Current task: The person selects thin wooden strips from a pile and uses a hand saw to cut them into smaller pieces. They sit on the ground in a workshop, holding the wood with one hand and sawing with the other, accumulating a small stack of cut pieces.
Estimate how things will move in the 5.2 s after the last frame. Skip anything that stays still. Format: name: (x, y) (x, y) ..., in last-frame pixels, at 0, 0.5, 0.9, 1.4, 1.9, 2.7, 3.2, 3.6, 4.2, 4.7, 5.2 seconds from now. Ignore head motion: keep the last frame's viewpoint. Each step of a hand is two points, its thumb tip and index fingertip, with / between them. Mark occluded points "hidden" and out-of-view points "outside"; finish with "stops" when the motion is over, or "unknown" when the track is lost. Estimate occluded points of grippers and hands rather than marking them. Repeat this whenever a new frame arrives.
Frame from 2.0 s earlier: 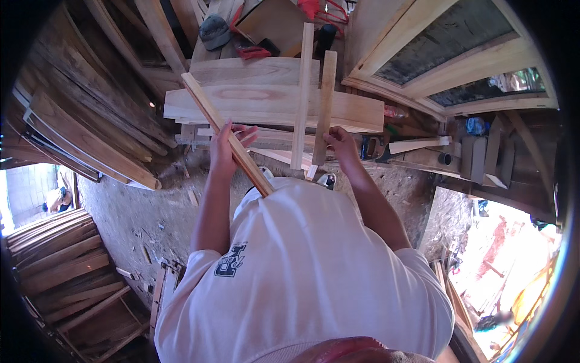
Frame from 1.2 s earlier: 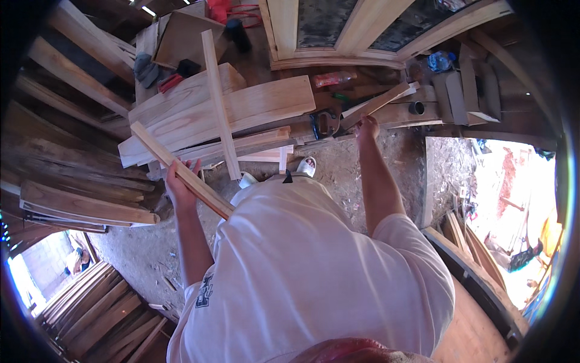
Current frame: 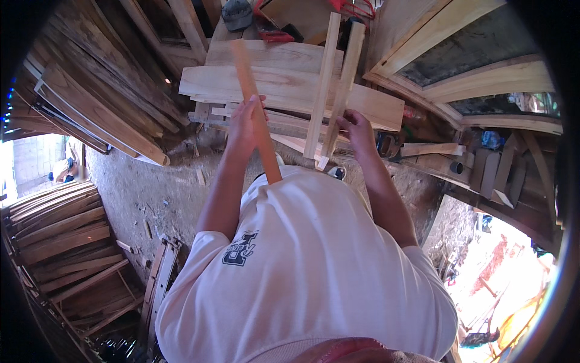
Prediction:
bundle of thin wooden strips: (432, 150) (432, 150) (432, 150) (432, 150) (432, 150) (432, 150) (431, 148) (426, 150) (428, 152) (426, 162) (427, 161)
pale wooden strip: (343, 91) (337, 98) (337, 98) (336, 97) (332, 76) (423, 152) (439, 150) (434, 150) hidden hidden hidden
reddish wooden strip: (256, 111) (262, 94) (300, 87) (291, 91) (313, 71) (416, 154) (436, 145) (432, 146) hidden hidden hidden
left hand: (253, 97)/(263, 99) (262, 81)/(265, 82) (304, 76)/(298, 76) (294, 81)/(292, 80) (328, 84)/(330, 84) (405, 153)/(410, 135) (357, 167)/(362, 157) (327, 167)/(328, 157) (331, 163)/(333, 155) (421, 143)/(415, 141) (454, 157)/(453, 157)
right hand: (338, 118)/(338, 115) (334, 123)/(334, 120) (333, 123)/(333, 120) (333, 124)/(334, 121) (338, 141)/(341, 133) (407, 156)/(404, 162) (419, 143)/(419, 157) (414, 144)/(420, 156) (416, 146)/(421, 158) (407, 175)/(415, 167) (402, 185)/(411, 170)

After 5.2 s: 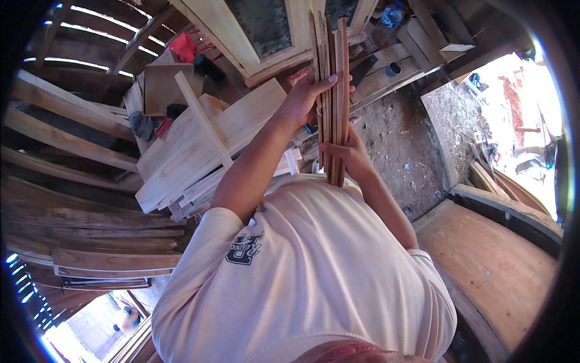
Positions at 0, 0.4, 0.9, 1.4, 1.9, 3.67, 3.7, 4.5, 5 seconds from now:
bundle of thin wooden strips: (333, 102) (320, 101) (315, 100) (323, 99) (312, 112) (323, 211) (321, 214) (306, 230) (304, 233)
short wooden strip: hidden hidden (306, 115) (312, 118) (308, 122) (360, 215) (359, 213) (293, 176) (293, 176)
left hand: (336, 77)/(346, 74) (317, 79)/(331, 75) (298, 79)/(315, 77) (306, 83)/(313, 79) (307, 101)/(294, 97) (331, 216)/(326, 213) (329, 217)/(324, 215) (314, 234)/(304, 236) (311, 237)/(302, 235)
right hand: (323, 146)/(327, 123) (315, 144)/(318, 125) (320, 140)/(317, 123) (330, 140)/(320, 123) (315, 142)/(306, 131) (362, 218)/(358, 218) (362, 216)/(358, 216) (295, 175)/(293, 179) (295, 173)/(293, 179)

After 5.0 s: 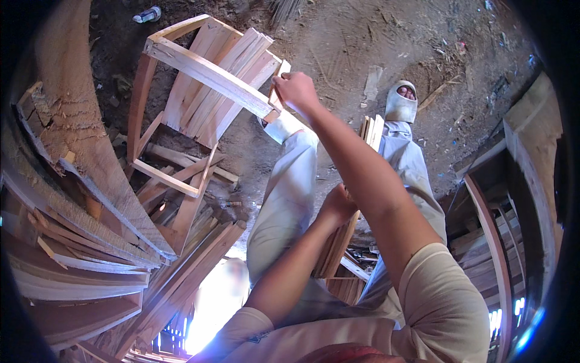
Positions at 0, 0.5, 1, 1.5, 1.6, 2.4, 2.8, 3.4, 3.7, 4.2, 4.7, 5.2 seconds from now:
bundle of thin wooden strips: (349, 204) (352, 199) (366, 181) hidden hidden hidden hidden outside outside hidden hidden (405, 317)
short wooden strip: (277, 86) (278, 86) (471, 139) hidden hidden hidden hidden outside hidden hidden hidden hidden
left hand: (365, 199)/(350, 187) (370, 193)/(358, 184) (387, 197)/(377, 178) unknown
right hand: (275, 80)/(281, 91) (275, 78)/(283, 89) (483, 150)/(462, 136) unknown

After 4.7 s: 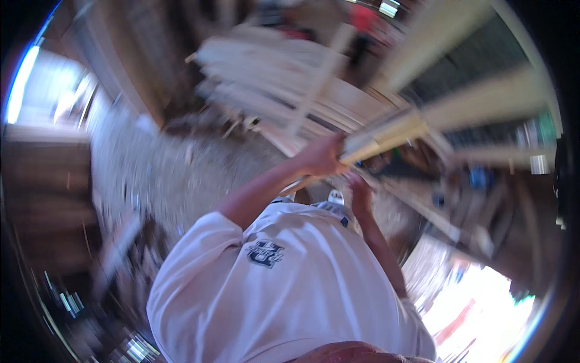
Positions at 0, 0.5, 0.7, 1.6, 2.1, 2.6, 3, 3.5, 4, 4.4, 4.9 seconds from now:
hand saw: (374, 166) (362, 154) (360, 153) (407, 149) (191, 219) (75, 274) (76, 244) (78, 223) (95, 190) (102, 193) (103, 200)
bundle of thin wooden strips: (355, 150) (273, 252) (277, 275) (235, 279) (188, 253) (219, 279) (181, 268) (143, 252) (112, 231) (132, 206) (136, 199)
left hand: (343, 168)/(343, 137) (286, 264)/(272, 259) (291, 284)/(277, 284) (247, 287)/(241, 285) (200, 263)/(193, 260) (228, 280)/(232, 285) (213, 263)/(221, 269) (145, 252)/(147, 259) (112, 226)/(117, 232) (130, 203)/(134, 203) (136, 195)/(139, 202)
right hand: (350, 184)/(349, 174) (359, 147)/(373, 141) (355, 145)/(367, 141) (399, 148)/(415, 134) (186, 197)/(179, 188) (80, 279)/(83, 284) (85, 277)/(87, 280) (83, 208)/(84, 207) (103, 187)/(104, 185) (111, 187)/(113, 185) (110, 193)/(111, 190)

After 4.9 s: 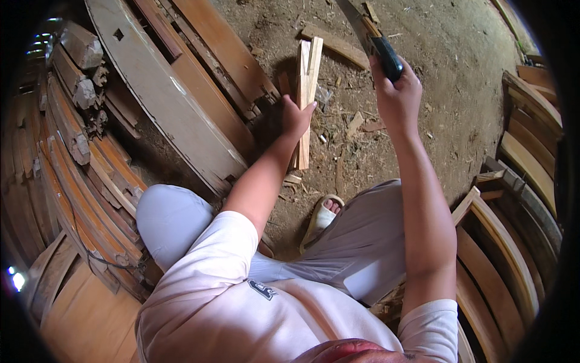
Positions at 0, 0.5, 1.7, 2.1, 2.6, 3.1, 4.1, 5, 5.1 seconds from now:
hand saw: (370, 33) (369, 35) (298, 62) (302, 69) (294, 63) (293, 56) (281, 76) (273, 82) (275, 80)
bundle of thin wooden strips: (305, 102) (312, 105) (290, 141) stops
short wooden strip: hidden (292, 124) (250, 105) (255, 92) (250, 94) (256, 104) (244, 94) (224, 88) (226, 86)
long pale wooden strip: hidden hidden (248, 63) (263, 44) (260, 48) (259, 50) (242, 65) (200, 68) (201, 69)
left hand: (316, 103)/(292, 98) (312, 104)/(293, 104) (267, 68)/(250, 71) (245, 47)/(253, 54) (265, 69)/(257, 65) (258, 64)/(255, 72) (231, 44)/(251, 54) (184, 36)/(200, 48) (182, 38)/(196, 50)
right hand: (373, 61)/(380, 65) (370, 54)/(374, 63) (286, 97)/(300, 85) (288, 94)/(293, 81) (284, 92)/(291, 83) (289, 88)/(295, 83) (276, 107)/(285, 94) (269, 120)/(292, 107) (270, 122)/(294, 109)

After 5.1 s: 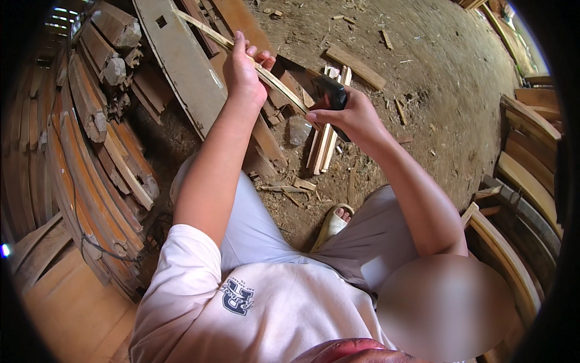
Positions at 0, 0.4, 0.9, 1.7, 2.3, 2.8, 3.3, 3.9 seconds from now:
hand saw: (315, 83) (320, 84) (318, 87) (321, 88) (323, 93) (340, 90) (350, 71) (310, 77)
short wooden strip: (272, 82) (272, 81) (283, 88) (282, 91) (287, 92) (219, 93) (227, 109) (221, 101)
long pale wooden strip: (252, 63) (253, 65) (257, 58) (261, 67) (263, 50) (255, 62) (258, 86) (257, 77)
left hand: (237, 32)/(246, 47) (235, 35)/(246, 49) (244, 28)/(258, 50) (235, 32)/(255, 53) (252, 28)/(270, 52) (262, 70)/(235, 76) (271, 91)/(243, 86) (265, 84)/(236, 79)
right hand: (308, 117)/(327, 110) (311, 117)/(330, 110) (317, 121)/(328, 108) (316, 121)/(333, 114) (319, 129)/(332, 119) (358, 99)/(358, 101) (385, 177)/(384, 176) (338, 173)/(349, 182)

